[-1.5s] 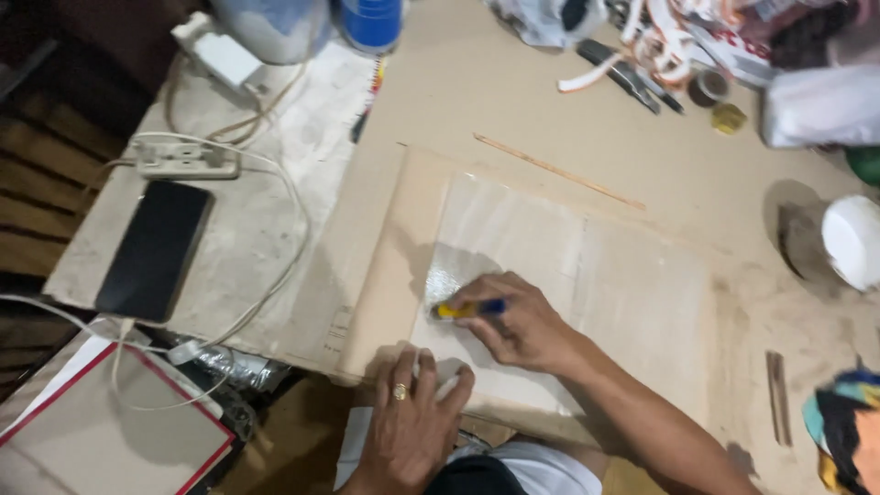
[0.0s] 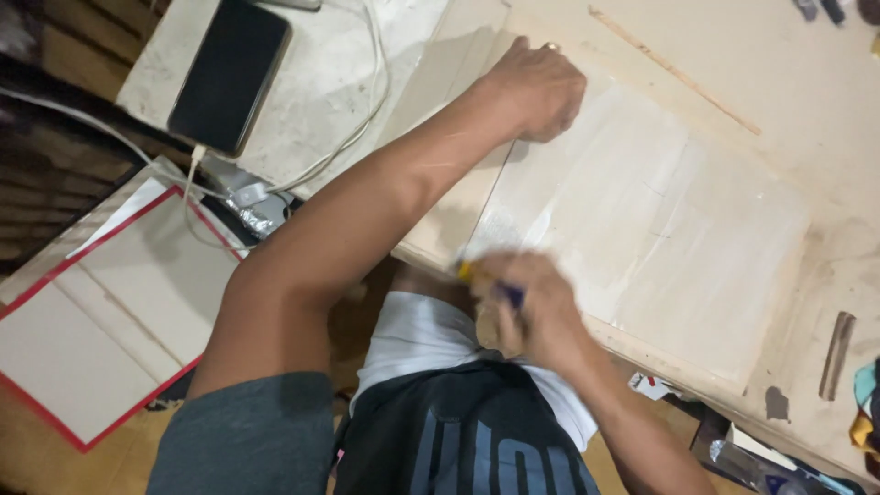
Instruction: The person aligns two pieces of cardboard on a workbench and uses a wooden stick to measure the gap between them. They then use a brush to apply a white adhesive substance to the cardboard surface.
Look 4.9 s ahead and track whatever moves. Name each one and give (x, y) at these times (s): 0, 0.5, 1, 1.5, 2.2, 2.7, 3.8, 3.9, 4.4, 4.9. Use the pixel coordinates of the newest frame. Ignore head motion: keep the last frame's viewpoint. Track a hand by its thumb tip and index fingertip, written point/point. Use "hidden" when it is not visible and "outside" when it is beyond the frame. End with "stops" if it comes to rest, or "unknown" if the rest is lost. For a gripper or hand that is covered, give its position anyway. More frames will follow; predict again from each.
paintbrush with yellow and blue handle: (487, 282) (541, 265) (630, 160) (675, 179) (652, 325) (611, 339) (687, 181) (721, 92) (635, 381) (649, 186)
left hand: (545, 102)/(544, 122) (556, 95)/(546, 116) (547, 119)/(551, 123) (544, 124)/(544, 128) (544, 186)/(550, 137) (547, 182)/(568, 114) (549, 180)/(552, 138) (550, 181)/(553, 141) (544, 182)/(544, 139) (553, 189)/(547, 177)
right hand: (502, 289)/(478, 286) (539, 298)/(561, 326) (611, 171)/(610, 154) (657, 187)/(654, 172) (635, 320)/(617, 316) (597, 341)/(590, 319) (664, 190)/(651, 200) (688, 114)/(704, 101) (612, 378)/(600, 354) (623, 200)/(621, 189)

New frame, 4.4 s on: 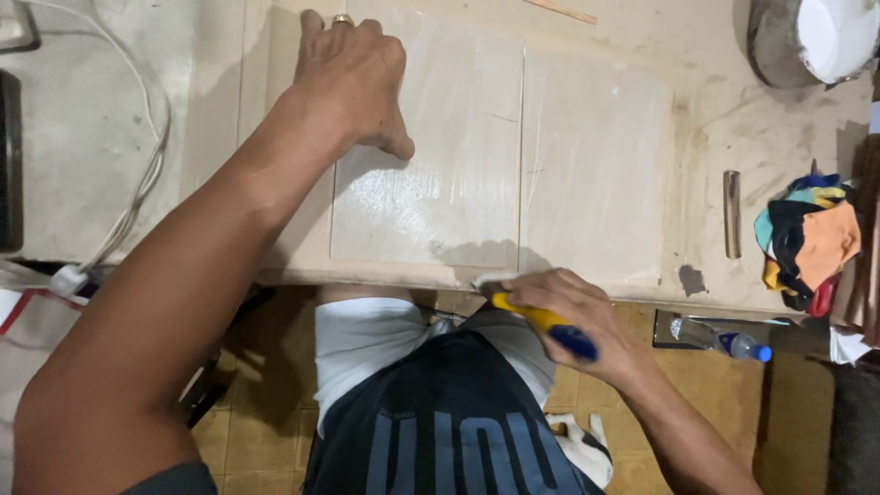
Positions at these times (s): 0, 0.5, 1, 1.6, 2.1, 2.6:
paintbrush with yellow and blue handle: (539, 318) (488, 116) outside (802, 128) (832, 126) (832, 126)
left hand: (396, 146)/(378, 100) (401, 152)/(394, 140) (402, 153)/(394, 158) (448, 172)/(442, 141) (506, 216)/(508, 149) (495, 217)/(506, 162)
right hand: (523, 321)/(505, 302) (475, 138)/(473, 127) outside (811, 130)/(792, 131) (705, 176)/(693, 163) (670, 177)/(660, 165)

